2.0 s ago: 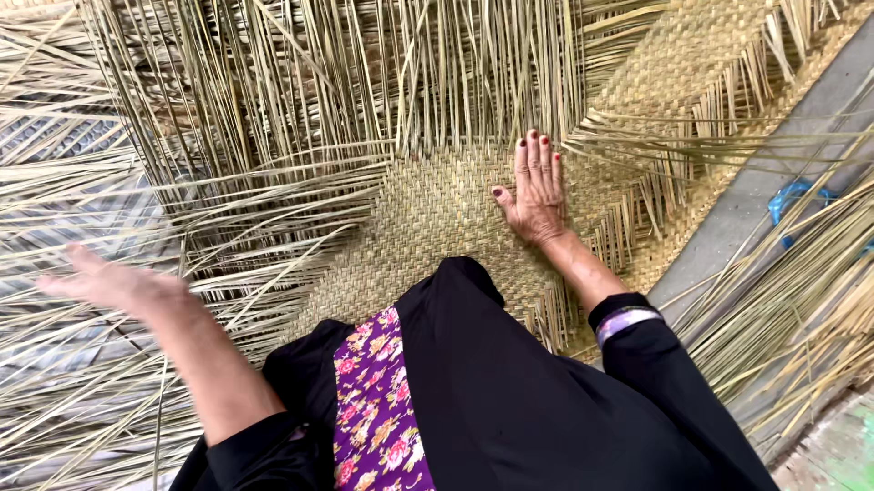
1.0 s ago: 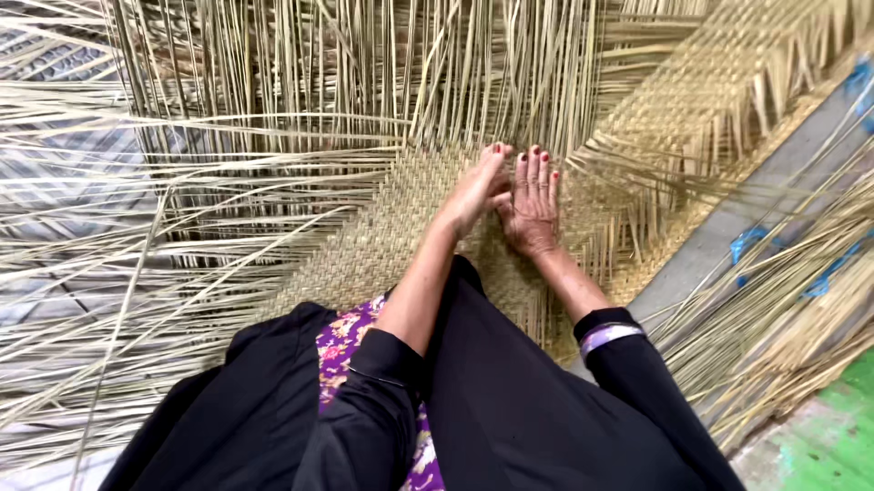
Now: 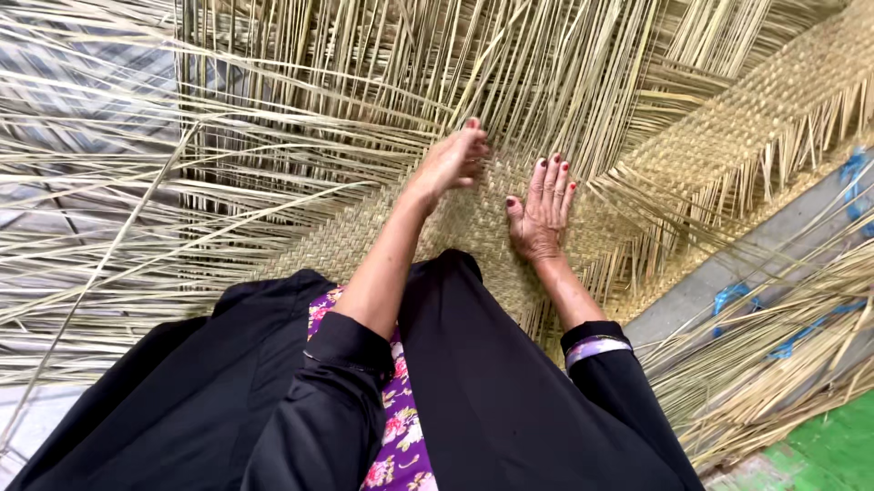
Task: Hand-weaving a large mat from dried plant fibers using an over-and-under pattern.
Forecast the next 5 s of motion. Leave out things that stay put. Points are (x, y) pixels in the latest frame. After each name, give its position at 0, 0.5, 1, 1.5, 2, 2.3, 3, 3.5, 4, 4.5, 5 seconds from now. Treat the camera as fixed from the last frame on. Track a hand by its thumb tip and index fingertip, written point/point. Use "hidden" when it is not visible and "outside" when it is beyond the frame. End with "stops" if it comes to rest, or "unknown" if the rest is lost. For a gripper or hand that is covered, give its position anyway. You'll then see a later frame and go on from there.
left hand: (480, 115)/(489, 134) (463, 122)/(465, 128) (431, 109)/(433, 119) (425, 125)/(424, 133) (468, 225)/(472, 206) (477, 243)/(479, 205) (473, 239)/(479, 195) (477, 227)/(486, 203) (477, 219)/(486, 197) (480, 212)/(492, 197) (485, 215)/(491, 198)
right hand: (508, 195)/(541, 157) (506, 195)/(542, 159) (509, 196)/(542, 159) (508, 199)/(540, 163) (508, 239)/(511, 214) (505, 233)/(506, 209) (512, 226)/(513, 204) (508, 227)/(509, 214) (520, 218)/(523, 203) (519, 219)/(523, 195) (523, 216)/(533, 196)

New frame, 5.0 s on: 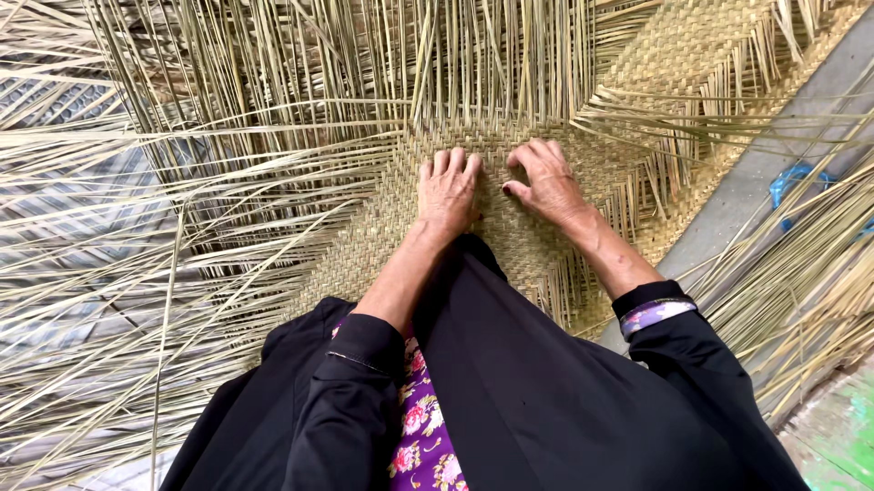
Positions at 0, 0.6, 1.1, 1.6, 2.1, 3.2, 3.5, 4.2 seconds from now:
left hand: (473, 198)/(473, 180) (479, 192)/(484, 168) (478, 192)/(479, 161) (485, 202)/(481, 163) (486, 187)/(487, 160) (485, 179)/(493, 156) (496, 184)/(499, 155) (493, 172)/(500, 147)
right hand: (512, 186)/(513, 164) (512, 185)/(513, 166) (518, 178)/(518, 159) (523, 177)/(518, 152) (509, 213)/(520, 162) (542, 168)/(535, 140) (541, 167)/(539, 152) (540, 163)/(535, 129)

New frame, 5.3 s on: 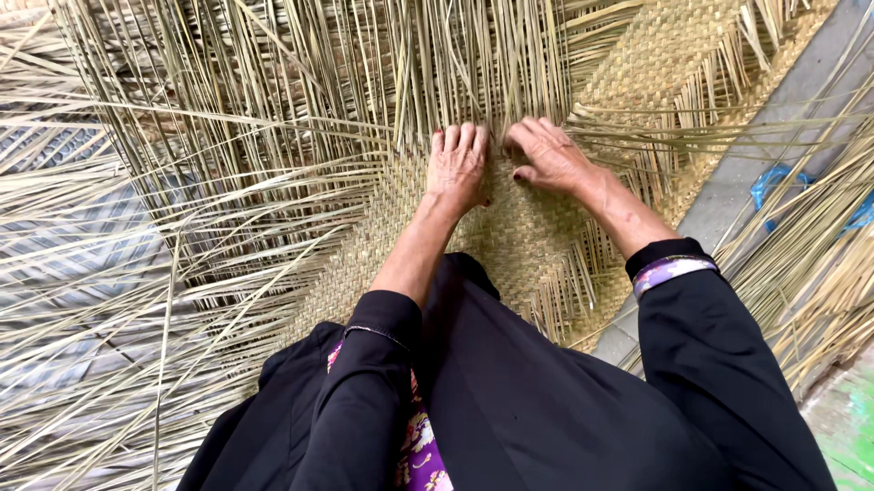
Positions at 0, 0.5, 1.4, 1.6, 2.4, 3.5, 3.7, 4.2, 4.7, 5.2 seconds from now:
left hand: (484, 202)/(480, 133) (480, 204)/(480, 168) (487, 210)/(483, 169) (485, 211)/(480, 169) (410, 267)/(392, 232) (414, 253)/(388, 220) (410, 250)/(379, 211) (416, 248)/(396, 189) (421, 243)/(406, 199) (416, 247)/(377, 202)
right hand: (520, 172)/(514, 142) (489, 250)/(500, 202) (555, 196)/(549, 158) (556, 194)/(546, 157) (441, 239)/(431, 212) (419, 236)/(396, 211) (412, 233)/(395, 215) (430, 216)/(419, 197) (429, 229)/(412, 200) (423, 220)/(404, 201)

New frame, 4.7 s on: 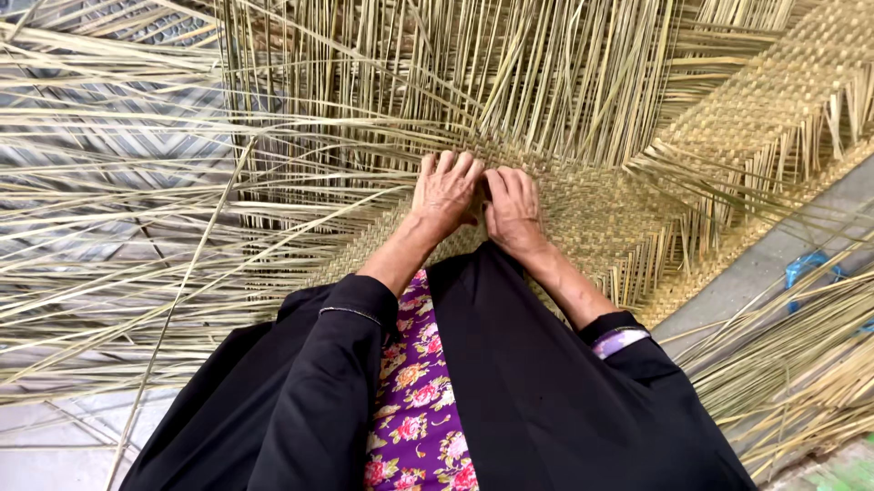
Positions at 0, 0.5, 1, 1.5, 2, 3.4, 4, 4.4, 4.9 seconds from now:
left hand: (475, 221)/(476, 175) (472, 223)/(452, 169) (471, 217)/(458, 170) (473, 220)/(470, 161) (474, 217)/(478, 155) (477, 210)/(478, 154) (477, 210)/(480, 154) (483, 206)/(485, 148) (481, 206)/(485, 126)
right hand: (491, 209)/(486, 176) (488, 199)/(478, 175) (500, 194)/(494, 174) (491, 189)/(490, 176) (509, 183)/(511, 163) (511, 181)/(512, 155) (511, 181)/(517, 148) (511, 177)/(508, 161) (510, 177)/(510, 133)

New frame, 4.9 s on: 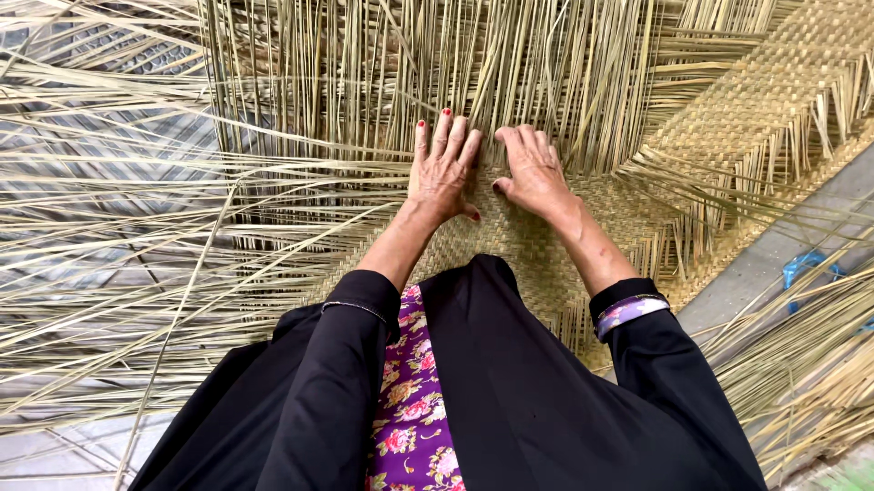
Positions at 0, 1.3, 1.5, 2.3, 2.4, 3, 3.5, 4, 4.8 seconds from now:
left hand: (474, 215)/(474, 135) (448, 164)/(446, 160) (450, 164)/(445, 158) (446, 160)/(441, 159) (446, 161)/(440, 159) (525, 220)/(500, 170) (523, 213)/(503, 170) (526, 146)/(521, 147) (530, 132)/(517, 154)
right hand: (501, 186)/(499, 142) (531, 143)/(533, 136) (540, 128)/(541, 129) (544, 116)/(536, 127) (546, 116)/(538, 126) (542, 136)/(539, 141) (551, 109)/(541, 121) (549, 109)/(541, 121) (539, 136)/(539, 145)

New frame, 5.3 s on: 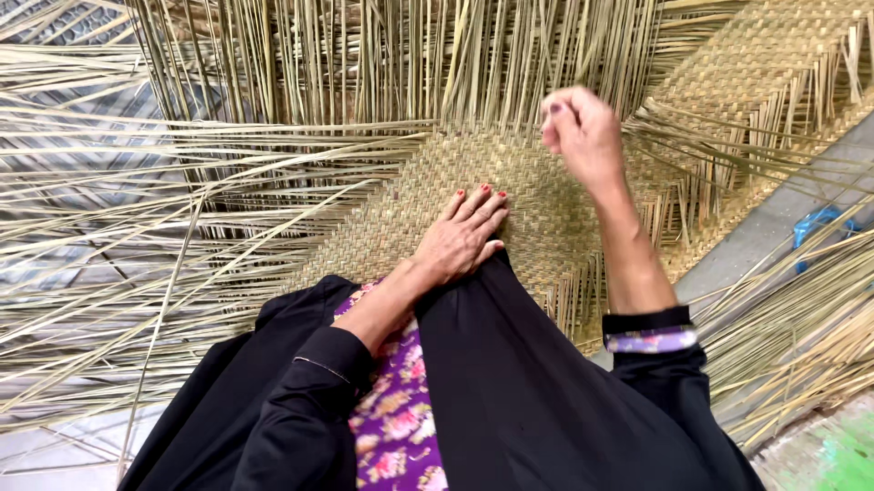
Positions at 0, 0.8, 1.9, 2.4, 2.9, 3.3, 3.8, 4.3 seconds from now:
left hand: (503, 242)/(504, 212) (519, 259)/(515, 226) (521, 239)/(516, 201) (513, 230)/(508, 220) (525, 138)/(511, 144) (491, 139)/(495, 135) (497, 176)/(500, 97) (508, 164)/(491, 92)
right hand: (558, 105)/(546, 104) (513, 157)/(498, 167) (501, 157)/(479, 164) (540, 83)/(513, 82) (617, 68)/(587, 62) (540, 108)/(512, 122) (548, 117)/(537, 96) (517, 121)/(534, 90)

